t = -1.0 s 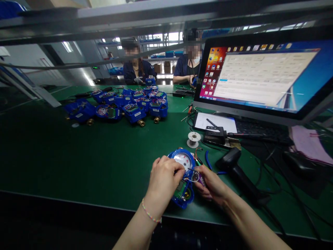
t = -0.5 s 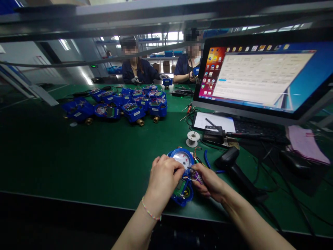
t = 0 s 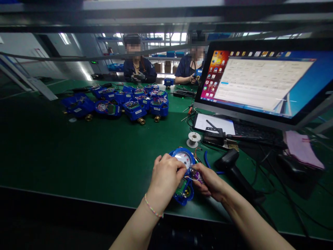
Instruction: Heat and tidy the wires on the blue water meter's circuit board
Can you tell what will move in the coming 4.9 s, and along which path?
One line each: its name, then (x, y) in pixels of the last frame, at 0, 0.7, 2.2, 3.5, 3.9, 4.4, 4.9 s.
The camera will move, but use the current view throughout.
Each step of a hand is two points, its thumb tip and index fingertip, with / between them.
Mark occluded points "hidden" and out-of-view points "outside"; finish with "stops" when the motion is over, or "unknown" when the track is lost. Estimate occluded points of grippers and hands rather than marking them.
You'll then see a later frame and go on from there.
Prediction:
blue water meter: (182, 176) (181, 177) (189, 175) stops
purple lighter: (198, 176) (197, 175) (218, 199) (215, 203) (214, 201) stops
left hand: (185, 169)/(185, 172) (184, 169)/(185, 173) (211, 192)/(216, 200) (214, 202)/(212, 208) (217, 200)/(212, 208) (216, 201)/(211, 206) (213, 200)/(209, 205)
right hand: (193, 165)/(200, 184) (193, 161)/(200, 183) (218, 179)/(218, 215) (219, 179)/(215, 221) (215, 177)/(215, 220) (212, 179)/(212, 219) (211, 178)/(210, 219)

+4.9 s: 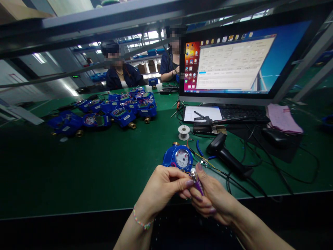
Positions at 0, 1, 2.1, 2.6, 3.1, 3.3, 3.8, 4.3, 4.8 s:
blue water meter: (175, 165) (175, 165) (175, 165) (175, 165) (175, 165) (175, 165) (175, 165) (179, 171) (180, 171)
purple lighter: (197, 183) (195, 183) (197, 182) (199, 181) (199, 180) (199, 181) (198, 180) (213, 173) (199, 170)
left hand: (196, 181)/(195, 187) (193, 181)/(192, 188) (194, 180)/(194, 185) (195, 182)/(201, 188) (195, 181)/(201, 185) (194, 181)/(201, 184) (195, 179)/(201, 184) (175, 171)/(179, 165) (183, 167)/(184, 170)
right hand: (195, 164)/(198, 198) (192, 163)/(195, 197) (195, 162)/(194, 194) (202, 165)/(197, 192) (203, 166)/(197, 193) (203, 166)/(197, 193) (201, 164)/(198, 192) (211, 156)/(214, 183) (194, 161)/(202, 178)

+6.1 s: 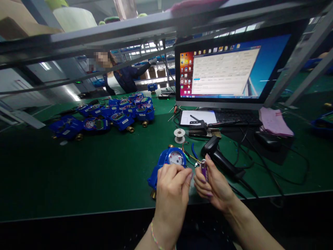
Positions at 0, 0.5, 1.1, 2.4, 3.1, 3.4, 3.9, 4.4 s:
purple lighter: (206, 175) (202, 179) (200, 180) (201, 166) (191, 173) stops
left hand: (188, 174)/(192, 171) (195, 181)/(200, 182) (193, 182)/(198, 187) (171, 166)/(174, 165) (175, 168)/(176, 171) stops
right hand: (204, 156)/(204, 181) (206, 164)/(200, 190) (204, 165)/(200, 194) (199, 153)/(201, 174) (184, 163)/(192, 179) (187, 163)/(194, 180) (186, 161)/(194, 180) (186, 162)/(192, 178)

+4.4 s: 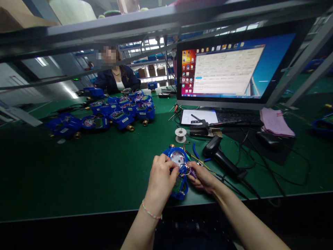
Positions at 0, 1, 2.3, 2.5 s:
left hand: (176, 167)/(177, 172) (177, 168)/(178, 164) (163, 179)/(154, 160) (158, 175)/(151, 159)
right hand: (187, 162)/(194, 178) (200, 176)/(198, 167) (193, 173)/(186, 183) (187, 179)/(177, 188)

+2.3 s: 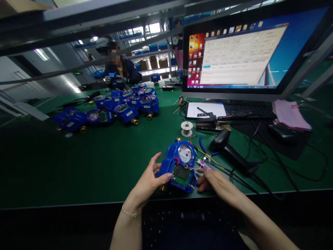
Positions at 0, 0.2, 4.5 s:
blue water meter: (178, 167) (177, 166) (164, 93)
right hand: (202, 166)/(194, 176) (197, 173)/(185, 181) outside

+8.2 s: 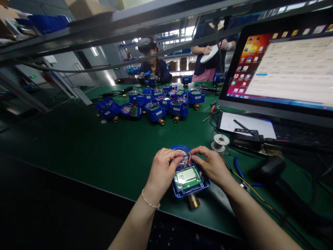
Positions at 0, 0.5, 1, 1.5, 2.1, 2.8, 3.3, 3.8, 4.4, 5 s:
left hand: (181, 156)/(185, 156) (177, 152)/(179, 153) (183, 156)/(184, 157) (183, 157)/(185, 159) (183, 158)/(185, 159) (188, 164)/(188, 166) (186, 170)/(187, 171) (187, 174)/(190, 176) (185, 170)/(188, 172) (186, 167)/(189, 168)
right hand: (191, 155)/(188, 155) (192, 155)/(190, 156) (191, 155)/(189, 156) (196, 155)/(193, 158) (201, 153)/(192, 146) (187, 151)/(185, 154) (192, 160)/(189, 160) (192, 158)/(192, 163) (232, 177)/(234, 186) (197, 160)/(191, 160)

